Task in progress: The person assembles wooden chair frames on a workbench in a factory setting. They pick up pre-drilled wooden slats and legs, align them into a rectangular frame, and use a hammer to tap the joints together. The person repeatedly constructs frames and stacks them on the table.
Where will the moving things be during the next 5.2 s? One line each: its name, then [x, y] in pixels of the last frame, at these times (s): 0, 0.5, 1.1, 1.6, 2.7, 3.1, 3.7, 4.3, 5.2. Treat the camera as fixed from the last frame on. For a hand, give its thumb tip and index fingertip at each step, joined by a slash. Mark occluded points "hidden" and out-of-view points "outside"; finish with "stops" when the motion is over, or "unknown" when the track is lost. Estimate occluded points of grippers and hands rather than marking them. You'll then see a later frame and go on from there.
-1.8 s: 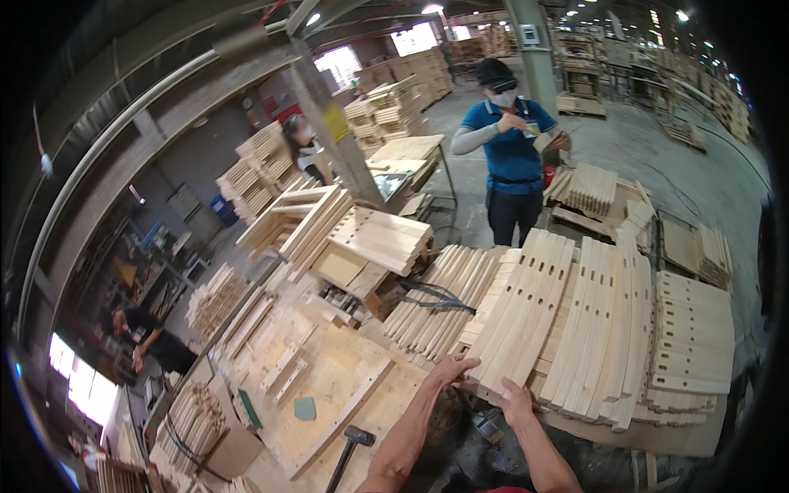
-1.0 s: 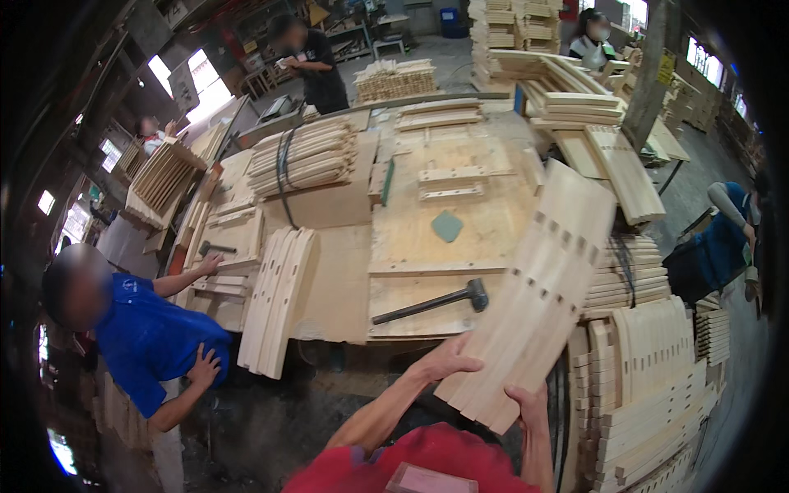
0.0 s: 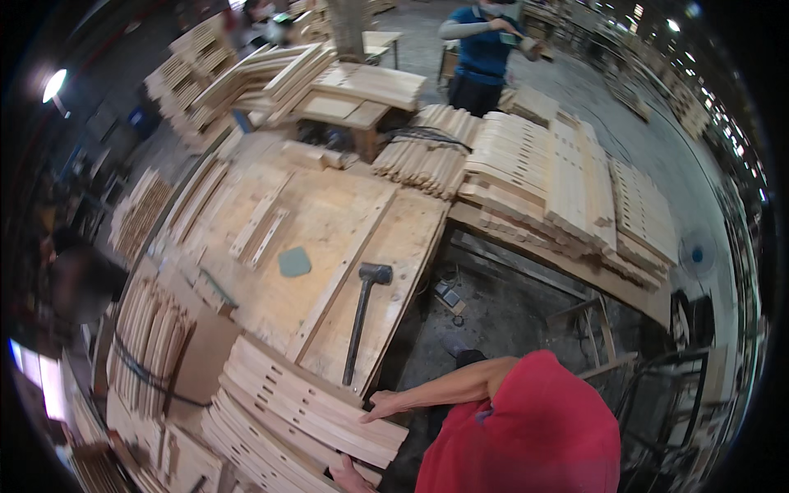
bundle of slotted wooden chair legs: [308, 401] [282, 399] stops
curved slotted wooden chair leg: hidden [202, 378] [285, 280] [245, 297] [224, 298] [235, 305] [222, 285] [203, 274] [203, 274]
curved slotted wooden chair leg: hidden hidden [377, 94] [361, 101] [310, 200] stops
curved slotted wooden chair leg: hidden hidden hidden hidden [346, 89] [356, 88] [369, 88] stops
small stack of drilled wooden slats: [195, 197] [195, 197] [195, 197] [195, 197] [195, 197] [195, 197] [195, 197] [202, 196] [215, 202]
left hand: [344, 452]/[336, 455] [321, 427]/[299, 418] [354, 312]/[346, 322] [276, 306]/[269, 317] [260, 305]/[251, 318] [262, 311]/[244, 321] [234, 253]/[213, 255] [191, 177]/[185, 188] [215, 188]/[204, 187]
right hand: [358, 421]/[371, 408] [466, 230]/[470, 228] [408, 103]/[408, 107] [386, 118]/[386, 127] [367, 117]/[373, 102] [386, 97]/[387, 94] [316, 192]/[316, 182] [341, 189]/[339, 181] [323, 182]/[327, 180]

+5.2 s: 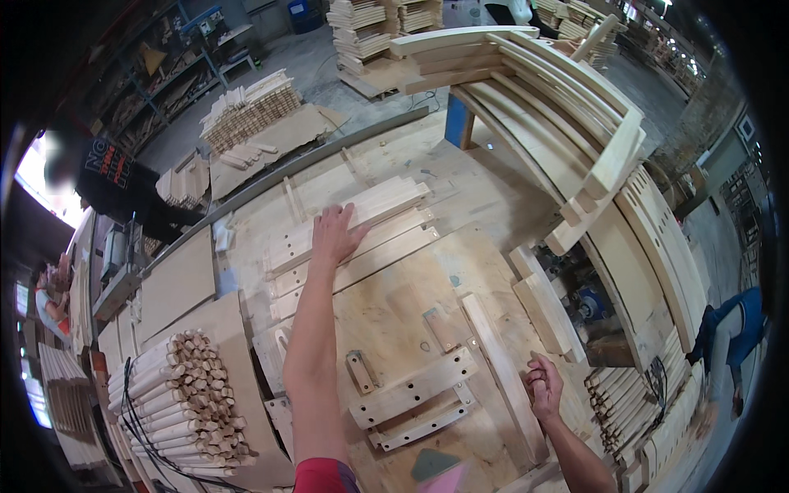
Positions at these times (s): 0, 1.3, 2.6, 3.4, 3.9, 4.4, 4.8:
curved slotted wooden chair leg: [286, 370] [286, 370] [286, 370] [318, 409] [308, 421] [320, 416] [319, 421]
round wooden stretcher rod: hidden hidden hidden hidden [620, 390] [603, 409] [476, 415]
left hand: [362, 222]/[345, 204] [336, 215]/[329, 224] [355, 450]/[314, 447] [359, 491]/[325, 479] [356, 491]/[324, 481] [358, 481]/[325, 475] [357, 481]/[325, 476]
right hand: [538, 377]/[536, 352] [536, 378]/[533, 354] [520, 374]/[524, 355] [567, 388]/[569, 376] [606, 391]/[599, 384] [580, 433]/[575, 422] [432, 446]/[413, 437]

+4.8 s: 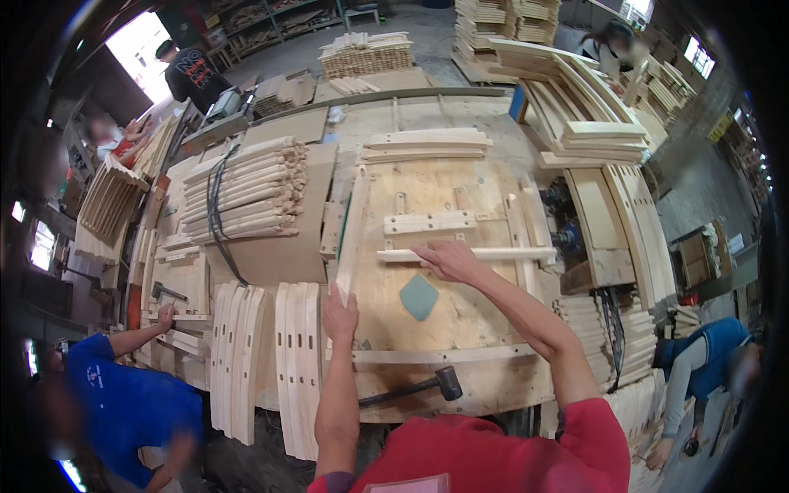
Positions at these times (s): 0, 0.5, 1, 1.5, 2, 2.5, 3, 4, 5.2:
round wooden stretcher rod: [466, 254] [434, 246] stops
flat drilled wooden slat: hidden hidden hidden hidden [421, 136] [421, 140] [440, 194] [439, 201] [460, 188]
left hand: [354, 294]/[333, 279] [356, 300]/[336, 286] [358, 301]/[338, 286] [358, 300]/[338, 285] [357, 303]/[336, 287] [357, 306]/[336, 290] [354, 305]/[334, 289] [350, 300]/[327, 286] [463, 195]/[459, 175]
right hand: [427, 265]/[418, 250] [391, 258]/[394, 250] [383, 256]/[384, 250] [380, 258]/[382, 252] [378, 261]/[379, 254] [432, 144]/[428, 129] [446, 203]/[439, 192] [432, 216]/[436, 195] [523, 300]/[542, 287]

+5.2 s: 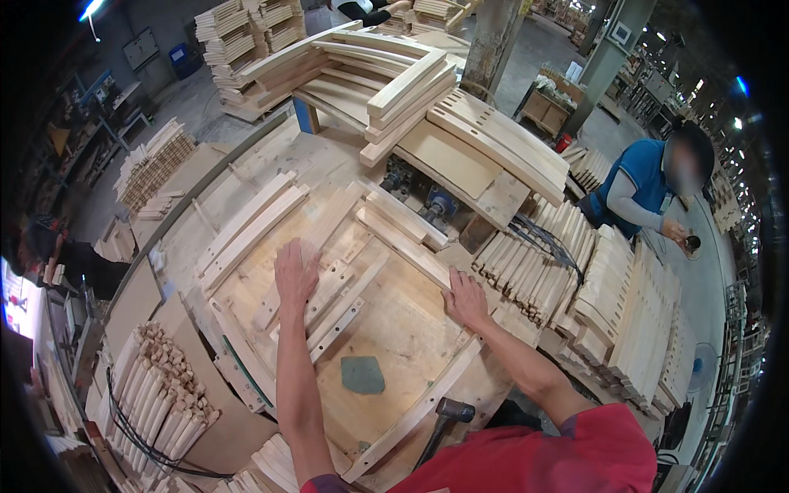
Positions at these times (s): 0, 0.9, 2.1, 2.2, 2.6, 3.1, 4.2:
curved slotted wooden chair leg: [413, 253] [430, 262] stops
flat drilled wooden slat: [311, 250] [390, 290] [229, 214] [234, 213] [228, 219] [221, 220] [159, 262]
flat drilled wooden slat: [244, 222] [244, 222] [244, 222] [256, 214] [203, 204] hidden [152, 274]
left hand: [319, 255]/[300, 239] [382, 354]/[350, 329] [252, 228]/[245, 218] [249, 228]/[244, 221] [210, 212]/[201, 201] [231, 234]/[218, 205] [258, 239]/[245, 227]
right hand: [446, 292]/[453, 267] [378, 309]/[369, 308] [389, 370]/[391, 359] [389, 370]/[392, 360] [388, 372]/[391, 360] [391, 369]/[397, 361] [396, 374]/[399, 360]

